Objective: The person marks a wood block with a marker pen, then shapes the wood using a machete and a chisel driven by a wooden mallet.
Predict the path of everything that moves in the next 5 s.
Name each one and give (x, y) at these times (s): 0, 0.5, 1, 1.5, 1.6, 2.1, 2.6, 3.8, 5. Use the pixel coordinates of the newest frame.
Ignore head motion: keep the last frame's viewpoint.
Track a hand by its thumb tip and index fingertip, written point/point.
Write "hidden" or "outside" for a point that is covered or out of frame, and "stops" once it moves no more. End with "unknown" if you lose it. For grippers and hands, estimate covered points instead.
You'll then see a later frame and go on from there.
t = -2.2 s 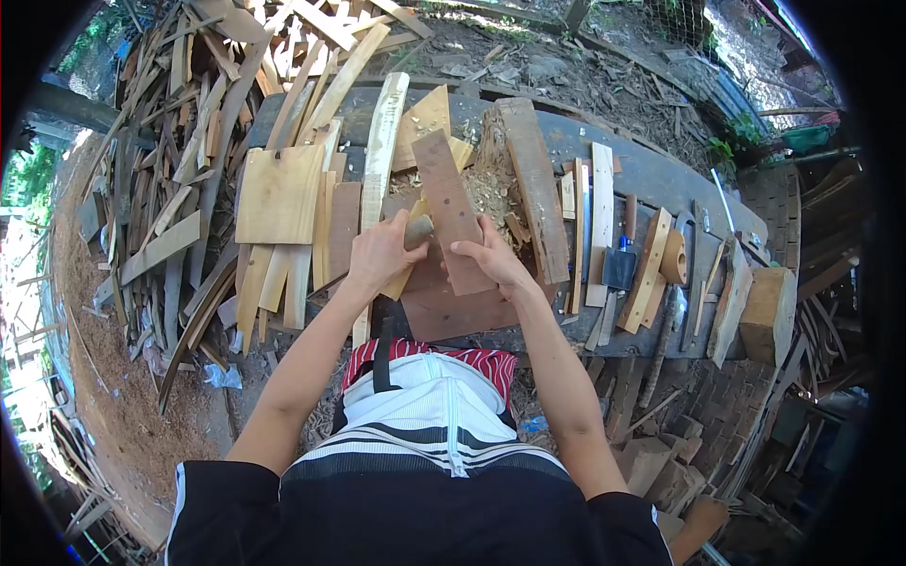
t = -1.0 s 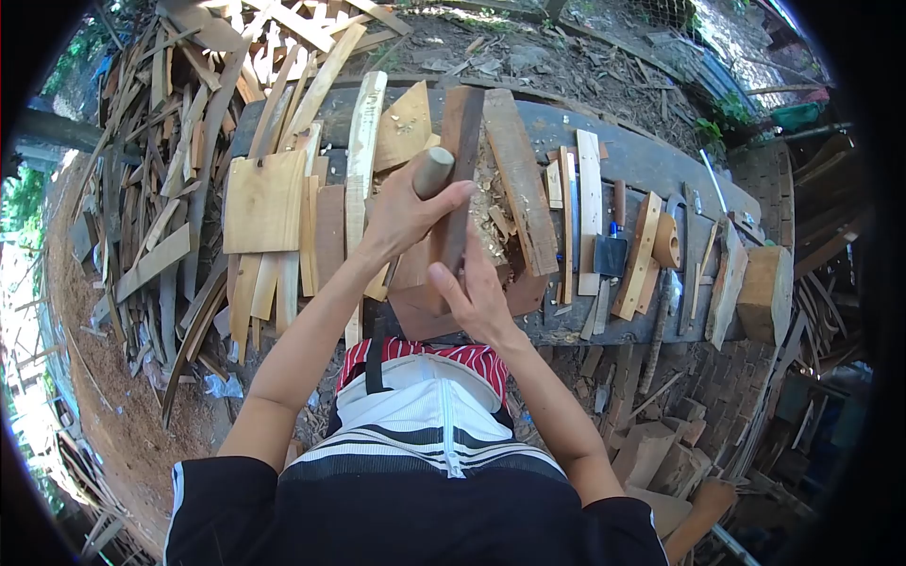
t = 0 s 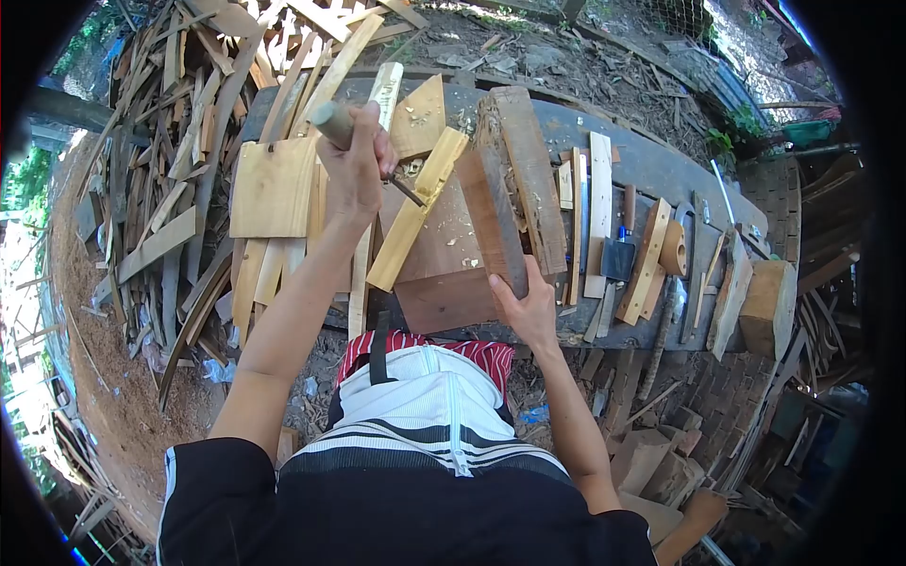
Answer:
narrow chisel with gray-green handle: (371, 163) (371, 166) (394, 164) (388, 166) (390, 168) (394, 165) (388, 160) (406, 166) (397, 167)
reddish-brown wood block: (494, 215) (466, 208) (465, 207) (439, 114) (448, 93) (395, 67) (450, 155) (447, 156) (448, 141)
left hand: (374, 103)/(367, 136) (386, 127)/(381, 144) (420, 144)/(397, 145) (407, 140)/(377, 128) (413, 142)/(377, 127) (439, 160)/(388, 128) (391, 116)/(371, 125) (418, 136)/(396, 135) (402, 129)/(381, 130)
right hand: (496, 278)/(512, 260) (472, 261)/(493, 242) (472, 262)/(494, 231) (484, 196)/(508, 150) (484, 191)/(514, 144) (469, 198)/(500, 160) (470, 203)/(490, 178) (456, 211)/(481, 189) (473, 195)/(493, 168)

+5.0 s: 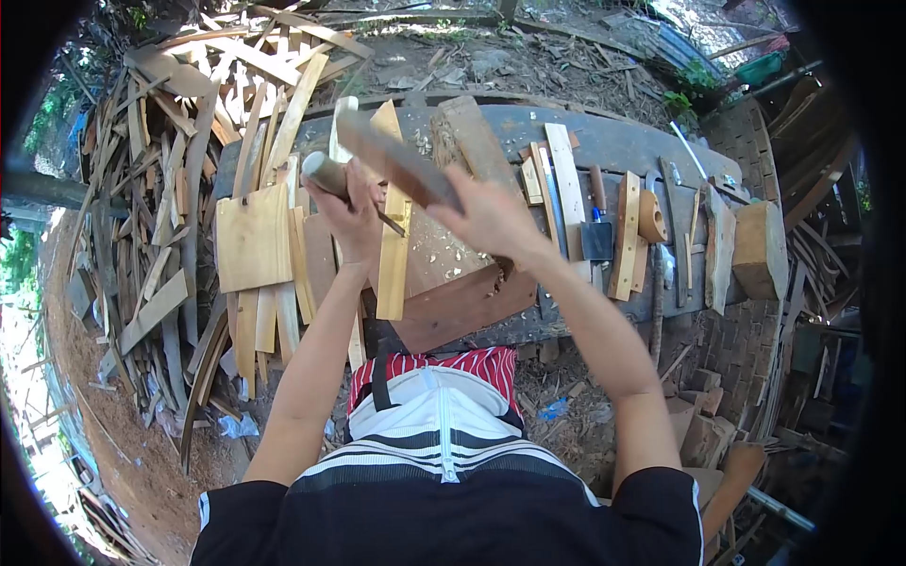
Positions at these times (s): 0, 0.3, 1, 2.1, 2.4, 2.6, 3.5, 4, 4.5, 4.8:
narrow chisel with gray-green handle: (358, 198) (329, 201) (324, 208) (372, 188) (358, 189) (355, 193) (361, 226) (345, 267) (350, 186) (362, 190)
reddish-brown wood block: (401, 164) (397, 193) (398, 190) (549, 207) (549, 237) stops
thick gray wood block with orange side: (484, 156) (484, 156) (484, 156) (484, 156) (490, 173) (473, 174) (425, 197) (445, 203) stops
left hand: (355, 162)/(337, 167) (302, 162)/(291, 167) (277, 173)/(280, 179) (380, 138)/(377, 158) (356, 139)/(351, 158) (352, 142)/(347, 162) (397, 223)/(374, 209) (395, 255)/(376, 208) (339, 130)/(343, 158) (361, 142)/(361, 170)
right hand: (434, 209)/(449, 180) (421, 238)/(437, 212) (414, 240)/(437, 215) (549, 228)/(565, 219) (495, 231)/(523, 197) (480, 228)/(507, 184) (437, 237)/(446, 184) (449, 239)/(477, 205) (446, 239)/(459, 229) (445, 241)/(467, 222)

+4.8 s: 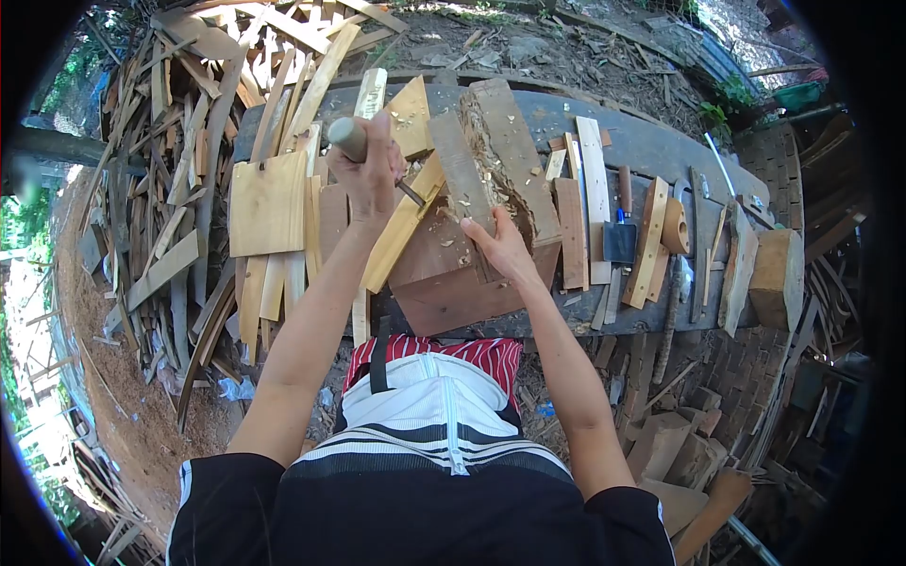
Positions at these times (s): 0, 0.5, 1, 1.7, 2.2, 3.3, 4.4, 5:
narrow chisel with gray-green handle: (379, 166) (414, 173) (401, 170) (369, 162) (341, 175) (390, 164) (372, 166) (354, 182)
thick gray wood block with orange side: (464, 188) (469, 185) (399, 92) (444, 174) (442, 172) (523, 62) (445, 162) (448, 164)
left hand: (382, 115)/(380, 144) (442, 153)/(434, 167) (432, 151)/(416, 141) (371, 117)/(365, 137) (301, 141)/(302, 158) (417, 135)/(409, 150) (376, 121)/(368, 139) (315, 144)/(314, 161)
right hand: (462, 225)/(488, 209) (470, 224)/(498, 188) (466, 229)/(489, 121) (457, 228)/(481, 183) (454, 228)/(482, 184) (459, 117)/(533, 12) (455, 214)/(484, 173) (454, 215)/(484, 177)

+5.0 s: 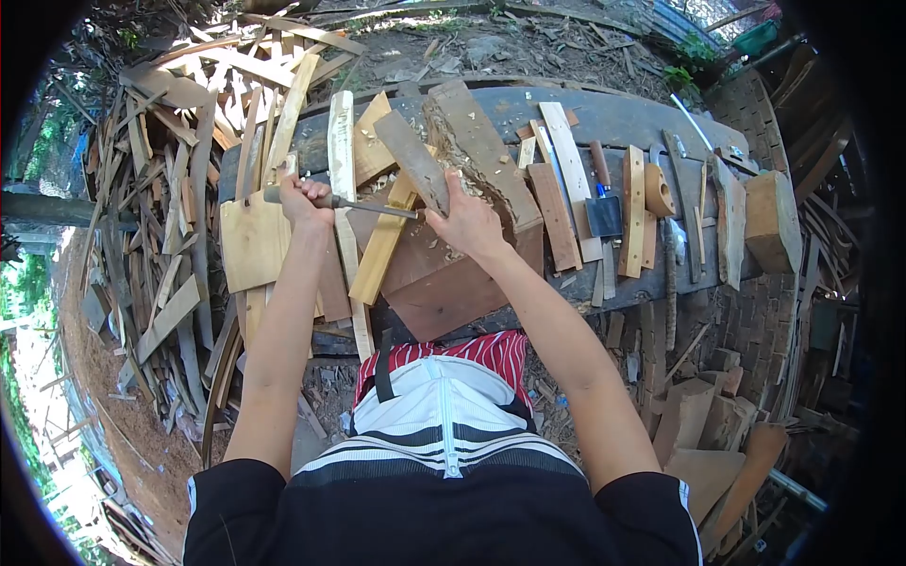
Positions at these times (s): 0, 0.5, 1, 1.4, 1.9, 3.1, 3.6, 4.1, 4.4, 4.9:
narrow chisel with gray-green handle: (333, 201) (343, 165) (353, 166) (380, 182) (371, 173) (353, 171) (335, 205) (332, 166) (349, 167) (370, 157)
thick gray wood block with orange side: (416, 167) (416, 166) (415, 166) (416, 165) (425, 164) (414, 169) (417, 169) (418, 171) (416, 169) (429, 106)
left hand: (290, 171)/(292, 186) (338, 116)/(333, 141) (354, 120)/(347, 142) (404, 154)/(398, 171) (392, 144)/(387, 160) (364, 133)/(358, 151) (304, 174)/(305, 185) (308, 120)/(307, 142) (342, 120)/(338, 140) (393, 132)/(390, 149)
right hand: (431, 215)/(454, 174) (430, 216)/(454, 175) (430, 215)/(453, 173) (430, 216)/(453, 173) (431, 196)/(454, 157) (434, 216)/(453, 172) (431, 217)/(454, 175) (430, 217)/(454, 176) (429, 219)/(454, 176) (432, 163)/(461, 111)

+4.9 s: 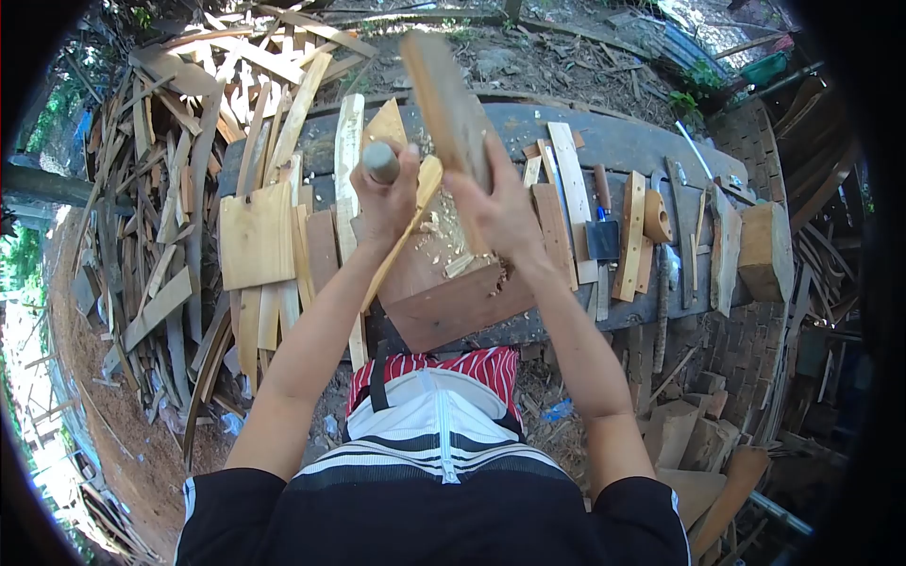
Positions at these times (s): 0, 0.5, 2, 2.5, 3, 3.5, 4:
narrow chisel with gray-green handle: (385, 170) (387, 156) (401, 156) (375, 182) (393, 169) (361, 169) (392, 154)
thick gray wood block with orange side: (450, 125) (413, 92) (437, 188) (431, 184) (436, 184) (429, 183) (473, 83)
left hand: (411, 146)/(406, 164) (411, 148)/(408, 155) (438, 152)/(429, 169) (381, 138)/(377, 162) (421, 133)/(411, 157) (360, 122)/(361, 141) (421, 139)/(412, 149)
right hand: (449, 182)/(481, 132) (417, 197)/(451, 68) (439, 234)/(466, 194) (442, 238)/(466, 195) (443, 238)/(467, 195) (443, 238)/(467, 194) (442, 151)/(486, 50)

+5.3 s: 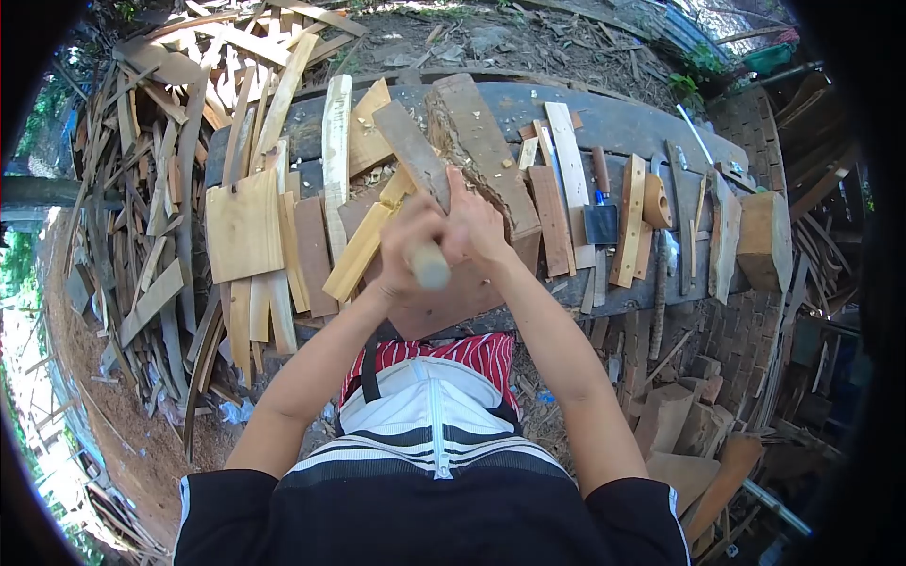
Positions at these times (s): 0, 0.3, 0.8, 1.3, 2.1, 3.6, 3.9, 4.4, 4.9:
narrow chisel with gray-green handle: (422, 252) (312, 190) (265, 222) (287, 231) (310, 247) stops
thick gray wood block with orange side: (415, 156) (414, 159) (416, 157) (419, 155) (542, 168) (571, 221) (548, 222) (496, 201) (387, 87)
wide chisel with brown handle: (602, 180) (602, 180) (602, 180) (602, 180) (602, 180) (357, 188) (334, 200) (386, 177) (352, 161)
left hand: (448, 222)/(436, 231) (270, 153)/(276, 168) (215, 221)/(239, 219) (249, 226)/(276, 220) (323, 241)/(312, 237) (285, 126)/(294, 155) (289, 137)/(295, 163) (418, 142)/(396, 157) (374, 125)/(359, 129)
right hand: (431, 215)/(455, 172) (430, 213)/(456, 170) (428, 216)/(457, 173) (428, 217)/(456, 175) (542, 231)/(566, 193) (562, 266)/(586, 232) (536, 272)/(562, 236) (495, 261)/(528, 209) (452, 201)/(459, 80)

